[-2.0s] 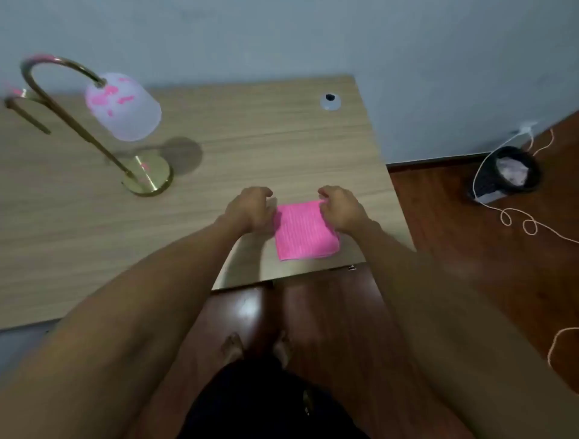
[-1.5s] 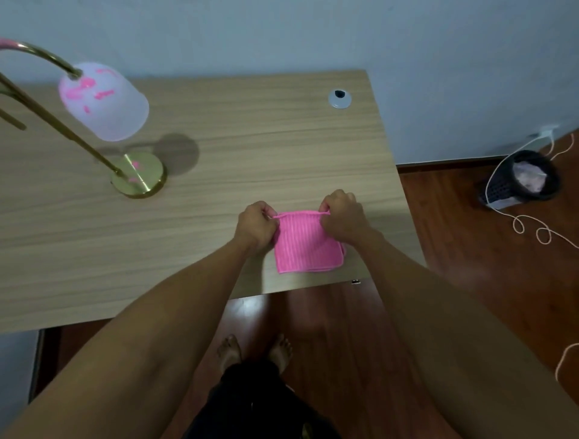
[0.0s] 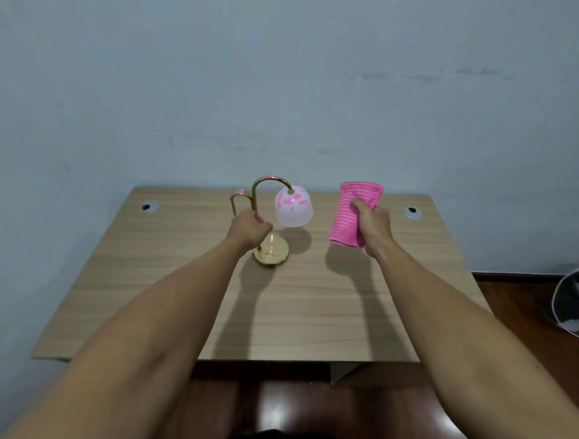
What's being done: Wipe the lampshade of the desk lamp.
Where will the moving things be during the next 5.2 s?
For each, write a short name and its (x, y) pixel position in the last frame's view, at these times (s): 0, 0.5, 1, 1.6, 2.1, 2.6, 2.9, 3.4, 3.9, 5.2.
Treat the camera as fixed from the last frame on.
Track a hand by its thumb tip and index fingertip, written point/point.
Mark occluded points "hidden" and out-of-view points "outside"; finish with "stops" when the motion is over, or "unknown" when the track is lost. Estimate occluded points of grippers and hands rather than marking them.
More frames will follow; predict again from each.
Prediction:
pink cloth: (353, 213) (296, 189) (296, 192) (299, 194) (291, 207) (287, 202) (285, 207) (286, 204) (289, 207) (290, 214)
left hand: (270, 225)/(264, 230) (260, 199)/(257, 206) (256, 202)/(252, 212) stops
right hand: (350, 202)/(348, 209) (291, 180)/(284, 196) (289, 194)/(290, 185) (290, 194)/(300, 188) (275, 223)/(289, 203) (267, 213)/(277, 191) (272, 225)/(278, 201) (270, 220)/(275, 196) (269, 221)/(274, 202) (274, 226)/(274, 218)

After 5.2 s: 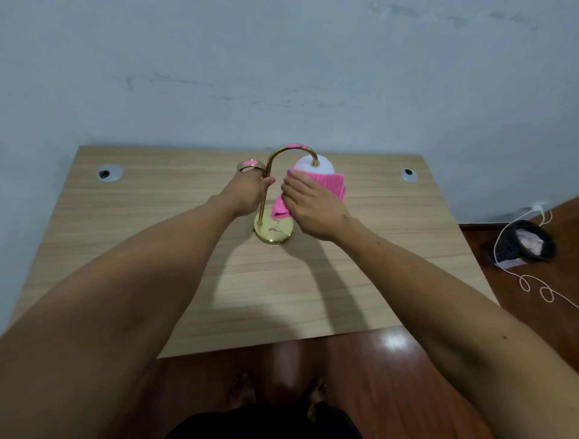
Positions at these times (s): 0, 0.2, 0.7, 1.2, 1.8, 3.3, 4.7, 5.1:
pink cloth: (315, 187) (314, 231) (354, 190) (332, 212) (342, 186) (344, 148) (293, 169) (280, 203)
left hand: (270, 176)/(265, 184) (269, 176)/(263, 185) (270, 176)/(263, 186) (269, 176)/(264, 186) (269, 177)/(263, 186) (246, 193)/(228, 189) (242, 185)/(243, 193) (242, 185)/(243, 191)
right hand: (296, 201)/(291, 190) (325, 229)/(315, 220) (368, 170)/(354, 178) (345, 191)/(329, 201) (349, 170)/(333, 181) (350, 144)/(329, 143) (275, 196)/(275, 164) (306, 183)/(292, 189)

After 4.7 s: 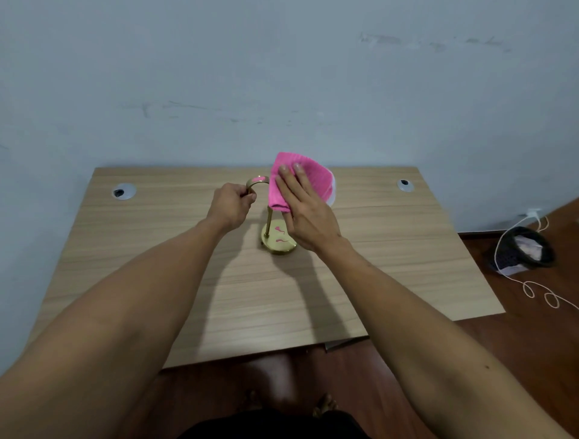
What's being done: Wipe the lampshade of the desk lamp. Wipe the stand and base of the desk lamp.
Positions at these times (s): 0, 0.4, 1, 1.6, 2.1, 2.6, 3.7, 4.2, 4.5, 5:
pink cloth: (299, 179) (289, 211) (279, 175) (328, 154) (280, 188) (285, 206) (256, 184) stops
left hand: (252, 197)/(252, 204) (252, 196)/(253, 202) (249, 197)/(251, 205) (250, 195)/(252, 204) (249, 198)/(251, 206) (249, 196)/(251, 202) (246, 206)/(246, 214) (248, 213)/(245, 220) stops
right hand: (284, 204)/(283, 175) (311, 192)/(299, 197) (268, 179)/(269, 172) (313, 160)/(329, 142) (267, 207)/(279, 179) (300, 188)/(287, 189) (246, 207)/(245, 178) (261, 209)/(259, 187) (261, 209)/(257, 186) (262, 210)/(256, 190)

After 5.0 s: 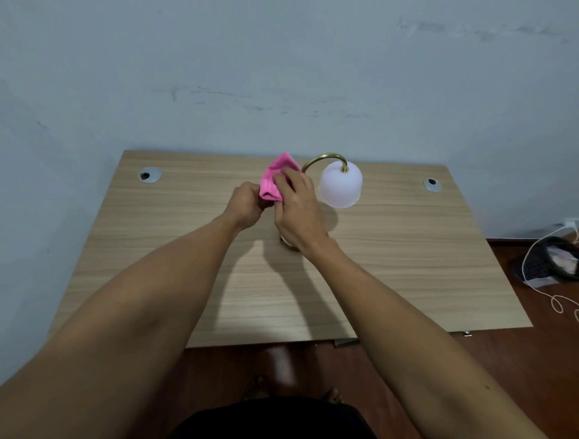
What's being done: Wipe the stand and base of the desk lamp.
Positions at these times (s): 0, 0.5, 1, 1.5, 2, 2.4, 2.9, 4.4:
pink cloth: (279, 177) (303, 186) (293, 200) (282, 188) (286, 191) (294, 199) (298, 206) (303, 229)
left hand: (267, 202)/(266, 209) (277, 201)/(278, 201) (276, 201)/(278, 201) (269, 204)/(271, 209) (279, 201)/(281, 201) (277, 202)/(278, 202) (277, 202)/(277, 202) (297, 243)/(282, 221)
right hand: (285, 201)/(280, 181) (308, 194)/(306, 177) (301, 206)/(298, 184) (296, 205)/(276, 187) (294, 196)/(287, 181) (301, 208)/(299, 182) (305, 220)/(303, 196) (304, 238)/(293, 224)

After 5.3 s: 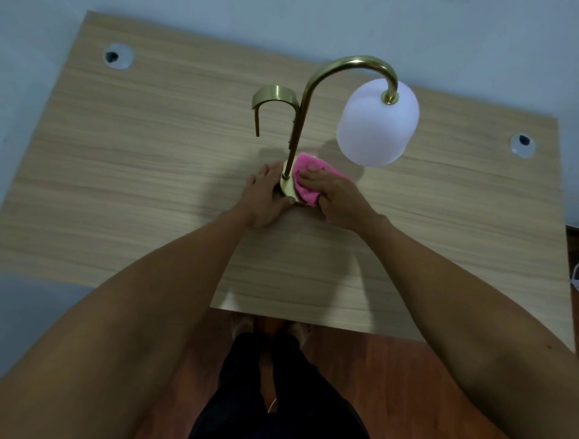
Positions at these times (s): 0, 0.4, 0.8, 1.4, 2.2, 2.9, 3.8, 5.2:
pink cloth: (311, 177) (317, 175) (313, 169) (321, 183) (316, 184) (317, 183) (316, 192) (309, 202)
left hand: (295, 197)/(284, 159) (294, 198)/(282, 161) (296, 199)/(282, 162) (293, 198)/(281, 161) (297, 160)/(296, 156) (300, 150)/(298, 155) stops
right hand: (320, 195)/(303, 177) (332, 189)/(312, 178) (321, 182)/(307, 170) (338, 197)/(316, 189) (320, 198)/(310, 189) (307, 193)/(302, 189) (307, 207)/(303, 197) (307, 221)/(296, 204)

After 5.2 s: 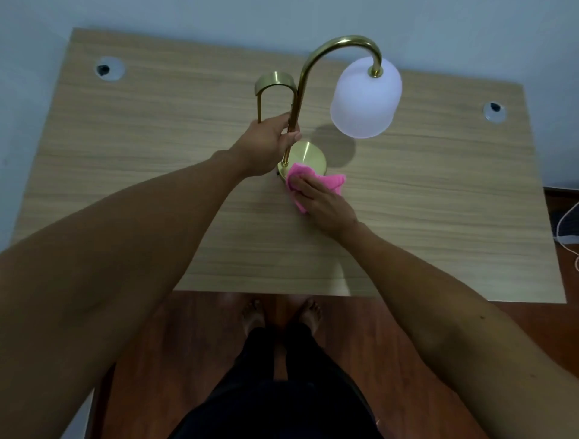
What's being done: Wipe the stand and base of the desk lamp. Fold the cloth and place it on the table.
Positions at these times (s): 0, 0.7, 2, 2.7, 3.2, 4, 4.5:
pink cloth: (309, 183) (315, 174) (327, 200) (225, 216) (281, 227) (431, 236) (456, 246)
left hand: (297, 131)/(295, 136) (299, 131)/(295, 137) (298, 131)/(295, 136) (299, 131)/(295, 138) (270, 164)/(272, 192) (413, 213)/(410, 212) (435, 238)/(437, 239)
right hand: (310, 201)/(297, 187) (311, 189)/(317, 164) (318, 209)/(306, 192) (239, 212)/(229, 200) (288, 211)/(281, 214) (454, 221)/(439, 212) (475, 231)/(467, 225)

